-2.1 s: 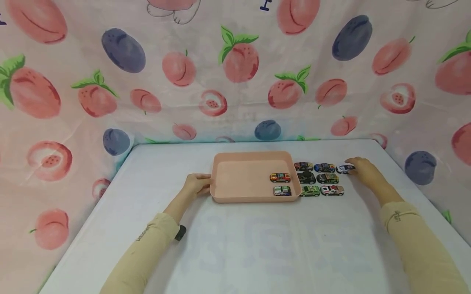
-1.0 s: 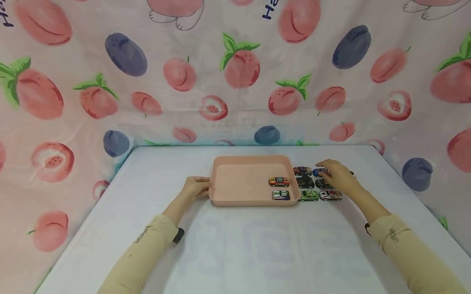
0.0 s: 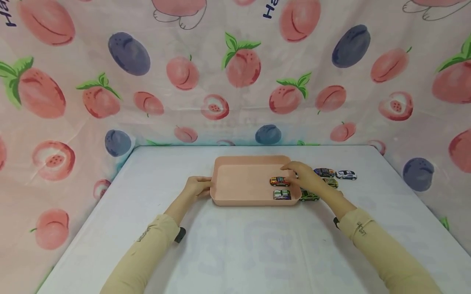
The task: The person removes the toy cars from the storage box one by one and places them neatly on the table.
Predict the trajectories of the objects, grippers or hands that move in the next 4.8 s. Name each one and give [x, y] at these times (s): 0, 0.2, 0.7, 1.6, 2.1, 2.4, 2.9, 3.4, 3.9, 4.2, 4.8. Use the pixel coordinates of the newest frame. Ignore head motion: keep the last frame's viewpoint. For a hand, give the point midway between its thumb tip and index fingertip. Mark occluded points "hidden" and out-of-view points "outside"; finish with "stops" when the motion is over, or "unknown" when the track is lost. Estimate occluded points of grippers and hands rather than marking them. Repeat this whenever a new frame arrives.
orange toy car: [280, 181] [280, 181] [279, 180] [279, 177] [290, 173] [298, 173] [318, 176] [339, 178] [354, 180] [354, 181] [349, 182]
right hand: [284, 173] [277, 176] [277, 182] [277, 179] [288, 174] [295, 175] [315, 177] [336, 180] [351, 182] [352, 183] [347, 184]

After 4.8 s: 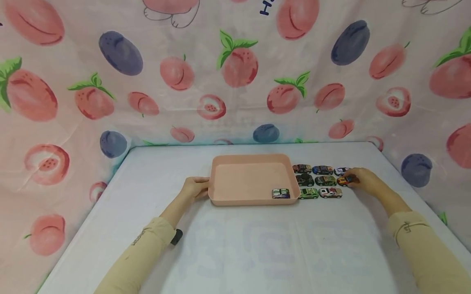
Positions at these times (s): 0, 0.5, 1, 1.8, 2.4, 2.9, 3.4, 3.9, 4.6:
white and green toy car: [280, 194] [280, 194] [280, 194] [280, 194] [281, 192] [280, 193] [281, 191] [295, 187] [322, 190]
right hand: [346, 181] [334, 173] [303, 177] [278, 186] [281, 189] [282, 193] [282, 190] [295, 187] [323, 190]

